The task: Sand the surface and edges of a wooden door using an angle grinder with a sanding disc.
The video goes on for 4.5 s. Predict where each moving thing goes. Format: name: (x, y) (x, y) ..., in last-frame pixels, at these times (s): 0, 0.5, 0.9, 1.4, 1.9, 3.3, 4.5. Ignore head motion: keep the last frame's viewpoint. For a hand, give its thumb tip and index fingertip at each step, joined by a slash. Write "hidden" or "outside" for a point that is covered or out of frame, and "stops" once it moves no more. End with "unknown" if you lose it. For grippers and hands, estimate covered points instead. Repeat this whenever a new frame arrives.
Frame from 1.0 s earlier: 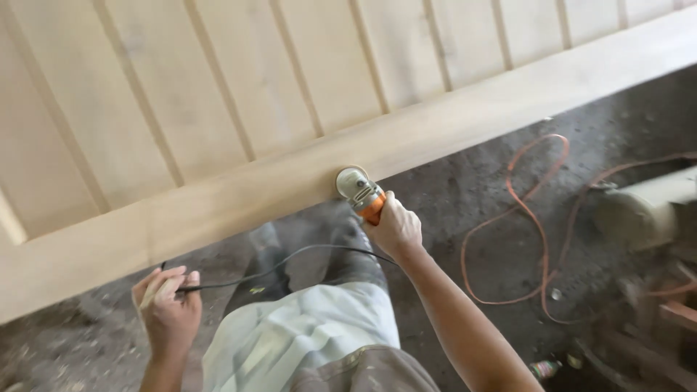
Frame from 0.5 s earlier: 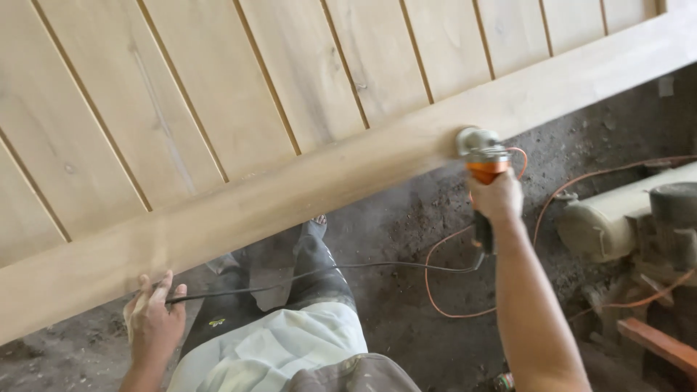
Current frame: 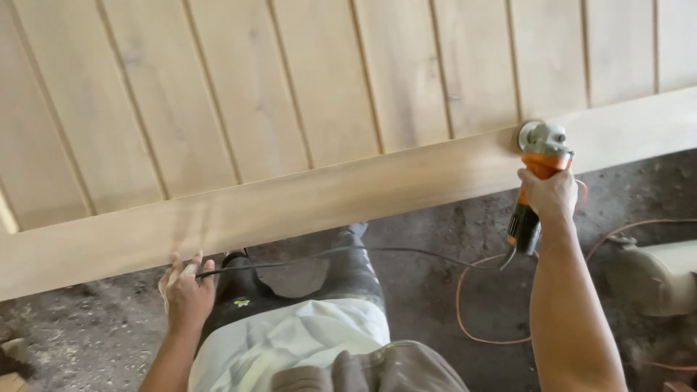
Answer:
orange angle grinder: (541, 174) (317, 217) (154, 233) (143, 245) (268, 240) outside (276, 253)
black power cord: (348, 248) (192, 281) (116, 289) (117, 286) (143, 296) outside (84, 311)
left hand: (211, 264)/(198, 254) (58, 296)/(50, 283) (22, 309)/(20, 294) (23, 308)/(21, 294) (20, 308)/(13, 295) outside outside
right hand: (519, 174)/(549, 173) (298, 223)/(330, 213) (150, 255)/(175, 237) (143, 267)/(164, 247) (248, 250)/(282, 241) outside (253, 251)/(290, 255)

